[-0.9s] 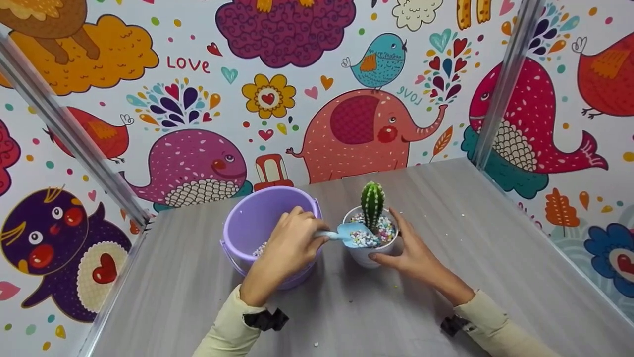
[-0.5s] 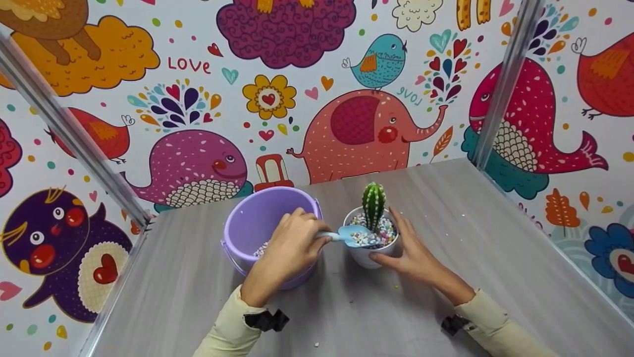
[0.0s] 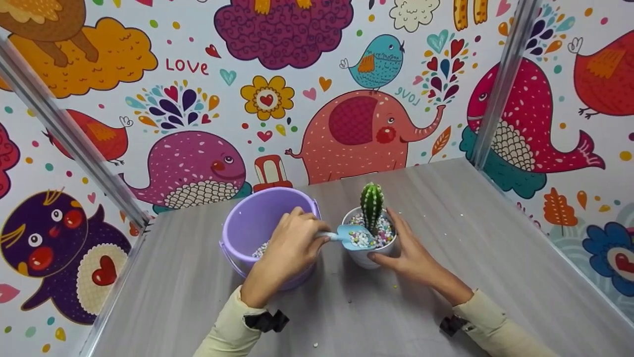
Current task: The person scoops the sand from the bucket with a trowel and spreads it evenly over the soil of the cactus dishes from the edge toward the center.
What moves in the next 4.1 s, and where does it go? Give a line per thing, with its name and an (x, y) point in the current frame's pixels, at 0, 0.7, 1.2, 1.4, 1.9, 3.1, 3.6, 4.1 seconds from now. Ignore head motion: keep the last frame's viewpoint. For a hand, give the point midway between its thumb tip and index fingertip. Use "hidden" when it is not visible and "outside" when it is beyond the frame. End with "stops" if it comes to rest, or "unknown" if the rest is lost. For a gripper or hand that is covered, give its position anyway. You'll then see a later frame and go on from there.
light blue plastic trowel: (347, 236) (353, 238) (351, 239) (343, 235) (331, 223) (320, 206) (287, 212) (273, 230)
left hand: (332, 241) (338, 244) (334, 243) (327, 238) (316, 226) (300, 214) (268, 225) (256, 237)

